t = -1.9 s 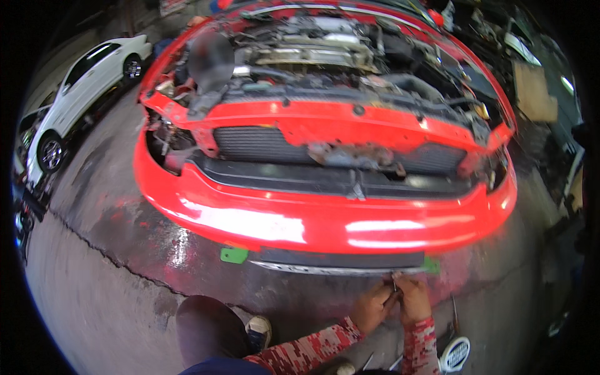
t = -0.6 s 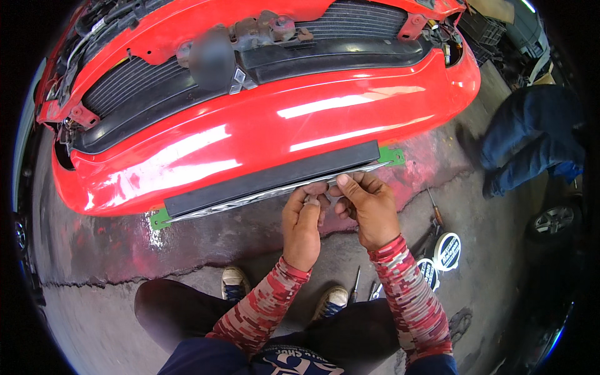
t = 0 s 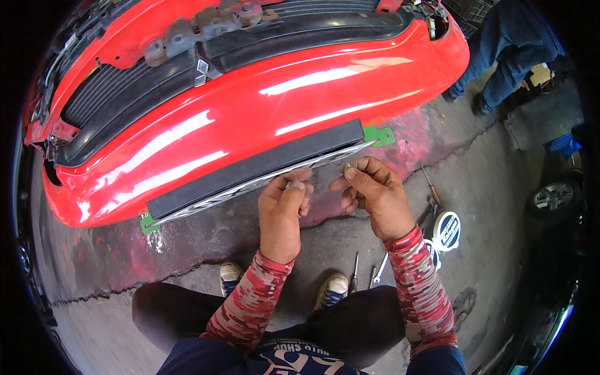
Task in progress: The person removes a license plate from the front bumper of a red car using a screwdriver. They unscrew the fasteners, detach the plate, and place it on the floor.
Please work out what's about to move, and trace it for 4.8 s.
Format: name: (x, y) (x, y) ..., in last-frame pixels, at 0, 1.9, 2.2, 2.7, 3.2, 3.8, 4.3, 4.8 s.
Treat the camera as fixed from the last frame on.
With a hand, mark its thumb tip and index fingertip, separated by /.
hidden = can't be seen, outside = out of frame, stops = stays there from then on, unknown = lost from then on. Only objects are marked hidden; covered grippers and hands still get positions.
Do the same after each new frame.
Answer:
white license plate with green letters: (262, 181) (231, 201) (229, 197) stops
L-shaped metal hex key: (290, 185) (232, 220) (210, 214) (209, 213) (212, 215) (217, 218) (218, 213) (198, 220)
small silver screw: hidden (209, 212) (206, 207) (206, 206) hidden hidden (217, 200) (199, 208)
left hand: (299, 184)/(310, 175) (210, 221)/(222, 216) (210, 216)/(215, 213) (209, 215)/(213, 213) (208, 207)/(227, 200) (224, 207)/(204, 209) (201, 219)/(210, 213) (200, 231)/(194, 213)
right hand: (349, 169)/(343, 170) (262, 187)/(265, 169) (257, 180)/(247, 160) stops

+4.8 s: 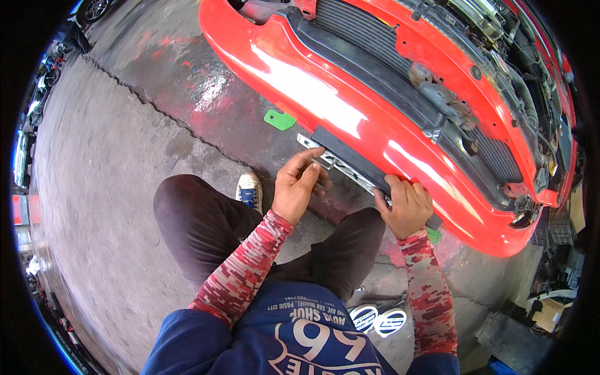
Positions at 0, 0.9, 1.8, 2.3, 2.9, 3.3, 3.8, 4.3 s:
L-shaped metal hex key: (325, 164) (322, 163) (326, 192) hidden hidden hidden (327, 203) (329, 205)
left hand: (321, 171)/(327, 158) (319, 170)/(337, 173) (327, 169)/(333, 172) (333, 159)/(338, 167) stops

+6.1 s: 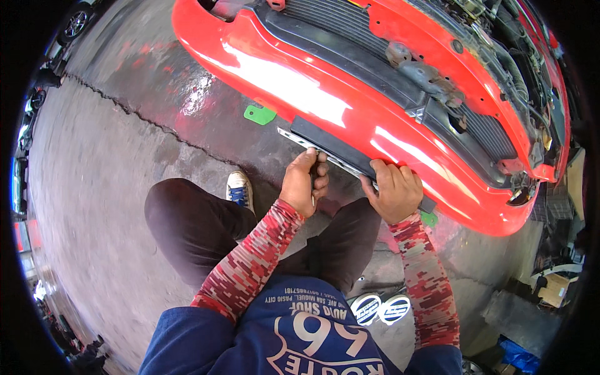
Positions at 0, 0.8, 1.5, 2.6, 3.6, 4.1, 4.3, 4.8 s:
white license plate with green letters: (336, 161) (335, 159) (335, 158) (336, 160) (336, 160) (348, 165) stops
L-shaped metal hex key: (313, 192) (312, 194) (314, 182) (312, 181) (309, 188) (294, 183) stops
left hand: (313, 149)/(321, 159) (311, 145)/(320, 155) (314, 145)/(324, 157) (312, 146)/(322, 156) (311, 145)/(322, 155) (299, 142)/(308, 151) (298, 141)/(301, 148) (295, 140)/(303, 150)

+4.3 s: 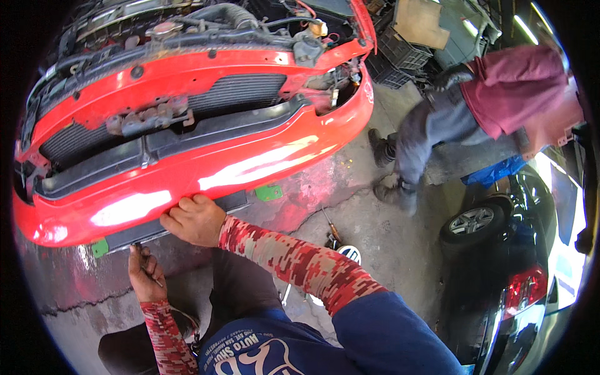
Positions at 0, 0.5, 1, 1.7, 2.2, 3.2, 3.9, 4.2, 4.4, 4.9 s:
L-shaped metal hex key: (153, 278) (156, 276) (156, 268) (157, 272) (154, 268) (155, 259) (158, 260) (164, 265) (168, 268) (149, 288)
small silver screw: hidden hidden hidden (145, 245) (146, 244) (147, 242) (145, 242) (145, 242) (146, 242) (136, 268)
left hand: (131, 247)/(139, 249) (131, 247)/(142, 248) (134, 245)/(145, 246) (136, 244)/(145, 247) (137, 243)/(145, 248) (142, 240)/(147, 243) (139, 242)/(150, 245) (136, 243)/(146, 243) (143, 242)/(152, 245) (130, 265)/(129, 266)

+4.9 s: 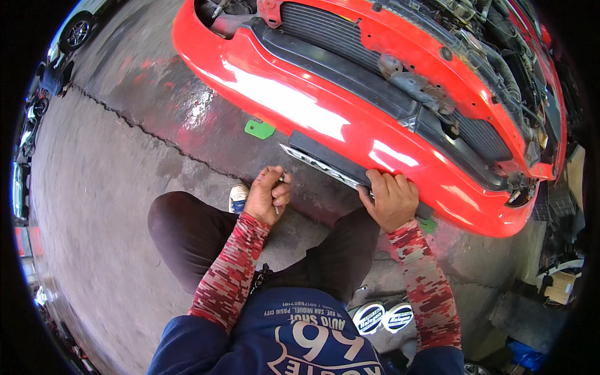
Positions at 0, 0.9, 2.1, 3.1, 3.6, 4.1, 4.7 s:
white license plate with green letters: (335, 174) (343, 184) (336, 259) (357, 295) (397, 316) (398, 297) (379, 286)
left hand: (279, 168)/(278, 168) (294, 162)/(299, 164) (299, 218)/(302, 218) (306, 221)/(308, 218) (300, 214)/(301, 212) (289, 211)/(289, 208) (298, 216)/(301, 214)
right hand: (366, 187)/(373, 172) (379, 190)/(383, 169) (342, 264)/(350, 267) (337, 309)/(336, 312) (371, 320)/(365, 318) (381, 296)/(377, 299) (383, 288)/(384, 288)

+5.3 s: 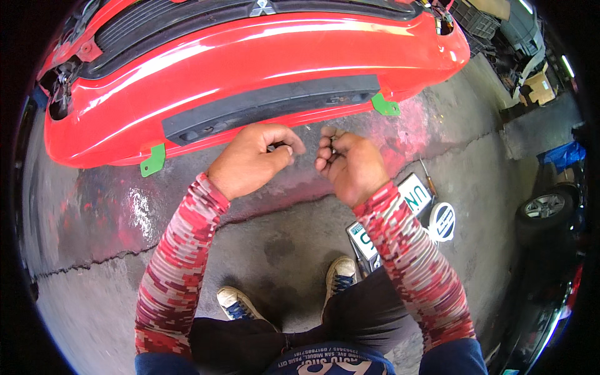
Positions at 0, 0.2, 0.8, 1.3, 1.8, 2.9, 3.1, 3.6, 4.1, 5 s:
small silver screw: (332, 143) (316, 146) (309, 150) (322, 135) (341, 116) (345, 99) (344, 98) (346, 101) (346, 100) (341, 101)
left hand: (292, 152)/(300, 151) (296, 140)/(301, 139) (306, 147)/(306, 145) (312, 136)/(310, 138) (309, 133)/(305, 134) (276, 133)/(274, 140) (274, 134)/(270, 140) stops
right hand: (333, 141)/(325, 131) (319, 146)/(303, 139) (317, 147)/(303, 146) (325, 139)/(321, 134) (342, 121)/(340, 120) (347, 104)/(352, 104) (349, 100)/(349, 105) (355, 97)/(342, 110) (355, 96)/(342, 110) (347, 102)/(340, 112)

